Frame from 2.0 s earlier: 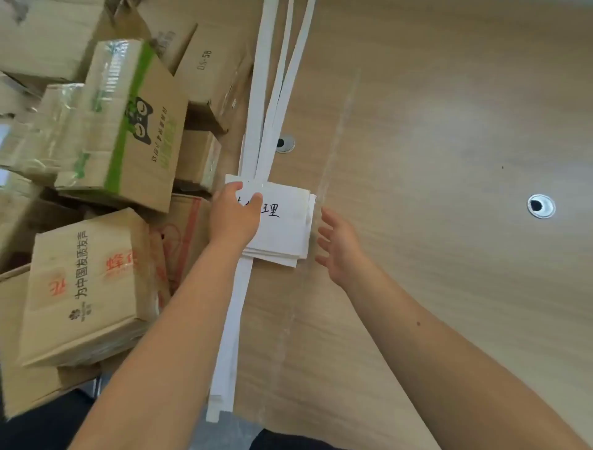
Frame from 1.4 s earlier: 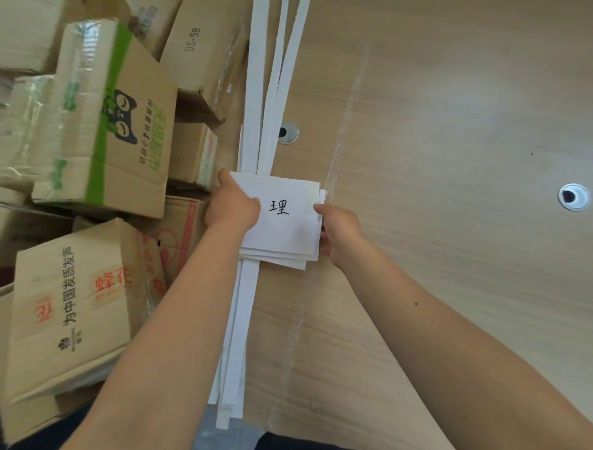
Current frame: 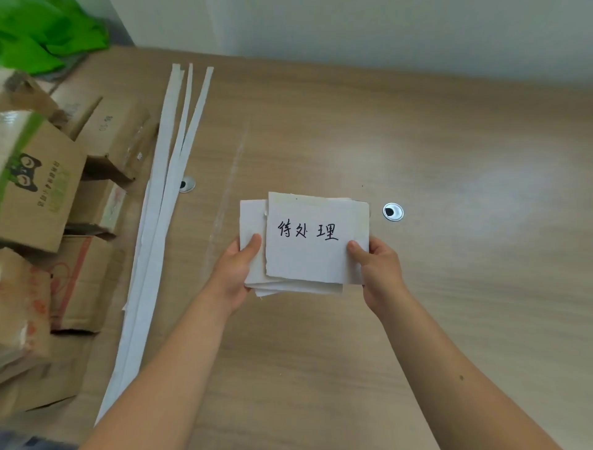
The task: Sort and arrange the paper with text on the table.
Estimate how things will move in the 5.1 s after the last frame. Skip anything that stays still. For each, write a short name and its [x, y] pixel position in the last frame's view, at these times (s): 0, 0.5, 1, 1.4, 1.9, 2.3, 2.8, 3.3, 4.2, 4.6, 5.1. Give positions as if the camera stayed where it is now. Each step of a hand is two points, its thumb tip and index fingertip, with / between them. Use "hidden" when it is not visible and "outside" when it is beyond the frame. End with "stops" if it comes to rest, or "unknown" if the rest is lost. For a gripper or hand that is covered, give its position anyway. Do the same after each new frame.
white card labeled 待处理: [317, 238] [300, 161] [303, 131] [301, 122] stops
white card labeled 异常: [254, 227] [273, 209] [288, 169] [289, 164] [299, 145] [347, 134] [403, 126] [396, 134] stops
white card labeled 已完成: hidden hidden hidden hidden hidden [328, 167] [362, 170] [363, 174] [440, 141] [473, 164] [524, 174]
white card labeled 处理中: hidden hidden hidden hidden hidden hidden hidden hidden [425, 95] [454, 117] [512, 147]
left hand: [257, 235]/[263, 229] [242, 199]/[244, 194] [262, 156]/[266, 152] [264, 149]/[268, 147] [273, 134]/[277, 134] [307, 127]/[311, 128] [343, 148]/[348, 146] [346, 151]/[350, 151] [431, 113]/[434, 110] [459, 145]/[463, 132] [517, 161]/[511, 149]
right hand: [351, 246]/[349, 236] [323, 172]/[333, 161] [320, 137]/[322, 130] [314, 131]/[308, 131] [325, 131]/[337, 132] [373, 132]/[376, 131] [431, 124]/[427, 129] [425, 130]/[430, 137] [484, 135]/[488, 135] [530, 161]/[531, 162] [581, 173]/[587, 160]

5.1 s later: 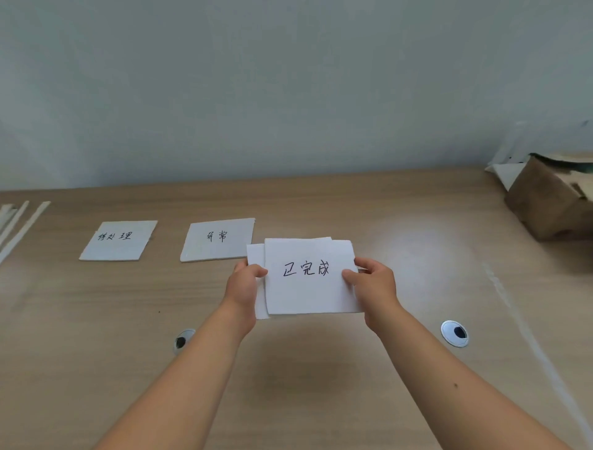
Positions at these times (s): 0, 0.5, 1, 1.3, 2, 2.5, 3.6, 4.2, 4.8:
white card labeled 已完成: [312, 276] [339, 236] [329, 231] stops
white card labeled 处理中: [258, 260] [298, 278] [305, 286] [305, 280] [400, 250] [443, 234] [437, 233] stops
left hand: [261, 276]/[263, 260] [271, 272]/[275, 265] [275, 275]/[275, 262] [276, 272]/[275, 259] [374, 250]/[365, 234] [436, 256]/[419, 235] [386, 257]/[361, 239] [386, 271]/[368, 235] [243, 367]/[222, 325]
right hand: [348, 273]/[352, 258] [367, 237]/[372, 227] [357, 232]/[355, 230] [359, 236]/[357, 231] [443, 266]/[444, 253] [477, 238]/[481, 231] [448, 244]/[460, 235] [419, 254]/[422, 242] [281, 319]/[284, 285]

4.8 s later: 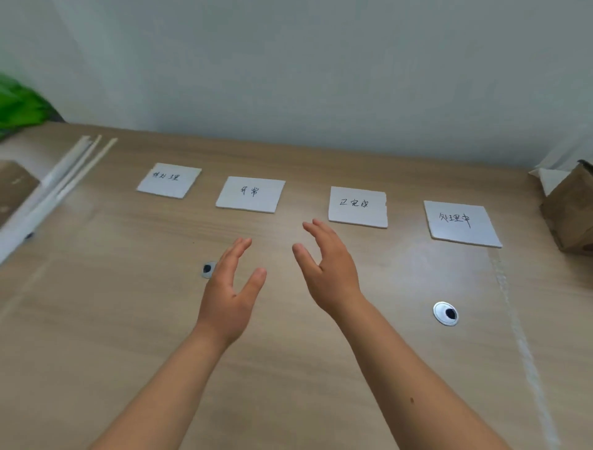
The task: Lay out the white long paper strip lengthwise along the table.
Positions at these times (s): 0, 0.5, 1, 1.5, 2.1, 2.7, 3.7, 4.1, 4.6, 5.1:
long white paper strip, tapered: [51, 206] [51, 206] [51, 206] [51, 206] [51, 206] outside outside outside outside outside
left hand: [262, 268]/[252, 239] outside outside outside outside outside outside outside outside outside
right hand: [297, 245]/[304, 223] outside/[17, 257] outside outside outside outside outside outside outside outside

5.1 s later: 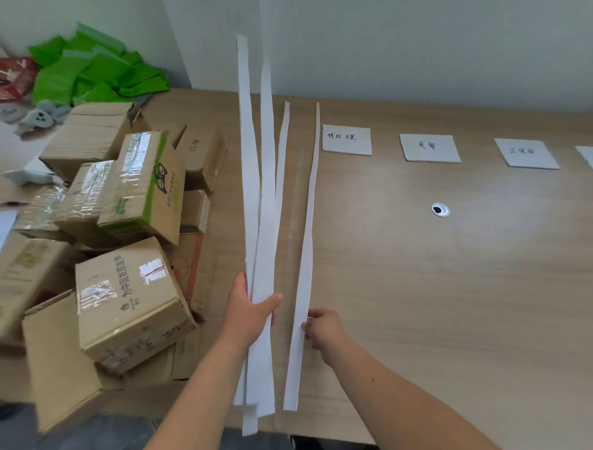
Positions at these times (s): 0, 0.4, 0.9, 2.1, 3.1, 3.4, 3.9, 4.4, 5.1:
long white paper strip: [267, 227] [266, 232] [260, 235] [345, 217] [412, 257] [403, 259] stops
long narrow white paper strip: [279, 199] [278, 206] [272, 211] hidden [400, 247] [403, 248] [415, 250] [458, 238] [560, 260]
long white paper strip: hidden hidden hidden hidden [363, 194] [366, 195] [376, 197] [412, 198] [493, 214]
long wide white paper strip: [252, 213] [250, 219] [244, 224] [325, 208] [370, 210] [372, 210] [383, 212] [424, 204] [480, 186]
left hand: [281, 292]/[265, 279] [281, 300]/[265, 285] [276, 303]/[259, 288] [352, 284]/[332, 264] [387, 276]/[373, 261] [390, 276]/[376, 261] [402, 276]/[389, 263] [445, 275]/[419, 260] [482, 265]/[476, 257]
right hand: [309, 330]/[302, 320] [311, 336]/[310, 327] [312, 354]/[303, 329] [345, 271]/[345, 267] [431, 327]/[421, 315] [425, 331]/[416, 317] [418, 292]/[411, 298] [439, 260]/[432, 261] [544, 298]/[535, 293]

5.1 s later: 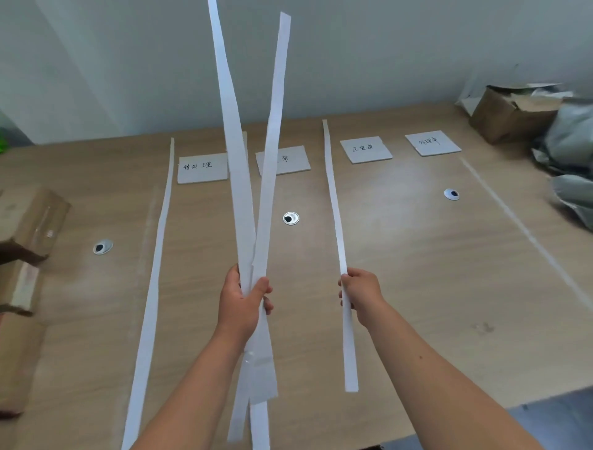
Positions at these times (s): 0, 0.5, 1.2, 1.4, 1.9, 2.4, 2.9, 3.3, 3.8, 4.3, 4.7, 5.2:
long narrow white paper strip: [341, 252] [386, 257] [381, 258] [383, 250] stops
long white paper strip: [264, 227] [331, 220] [329, 229] [331, 229] [339, 227] [397, 252] [469, 252] [475, 254] [483, 250] [488, 236] stops
long wide white paper strip: [243, 204] [303, 200] [300, 201] [303, 201] [314, 198] [354, 197] [411, 193] [434, 195] [439, 195] [460, 200] [493, 210] [548, 230]
left hand: [264, 278]/[258, 271] [344, 266]/[338, 261] [342, 265]/[335, 260] [344, 263]/[336, 258] [353, 268]/[343, 254] [382, 267]/[377, 261] [453, 255]/[447, 251] [475, 252]/[473, 244] [476, 244]/[472, 239] [490, 234]/[491, 233] [523, 242]/[521, 242] [589, 245]/[578, 242]
right hand: [348, 287]/[339, 285] [410, 301]/[398, 298] [407, 311]/[406, 313] [390, 297]/[385, 291] [340, 265]/[333, 265] [402, 263]/[398, 266] [485, 272]/[475, 258] [500, 279]/[486, 268] [503, 276]/[496, 268] [491, 231]/[482, 233] [515, 231]/[512, 238] [572, 243]/[564, 238]

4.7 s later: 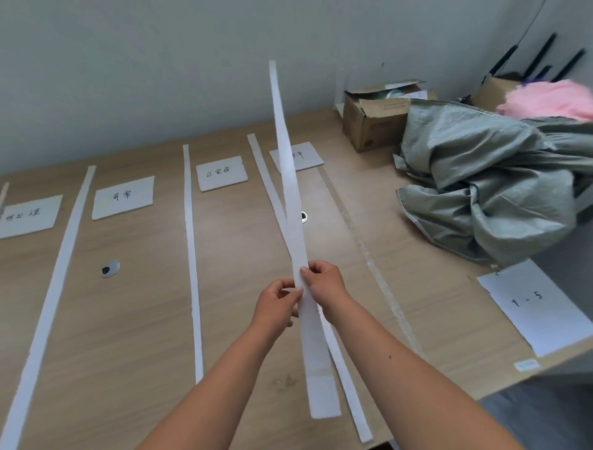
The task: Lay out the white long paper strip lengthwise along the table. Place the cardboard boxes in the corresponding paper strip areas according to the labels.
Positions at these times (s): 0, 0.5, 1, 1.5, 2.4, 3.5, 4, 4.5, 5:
long wide white paper strip: [296, 243] [371, 254] [388, 256] [384, 250] [384, 250] hidden hidden hidden hidden
left hand: [298, 287]/[299, 286] [385, 276]/[380, 272] [378, 285]/[376, 282] [355, 287]/[356, 281] outside outside outside outside outside
right hand: [303, 271]/[300, 279] [385, 269]/[379, 264] [424, 293]/[408, 287] [404, 279]/[398, 271] outside outside outside outside outside

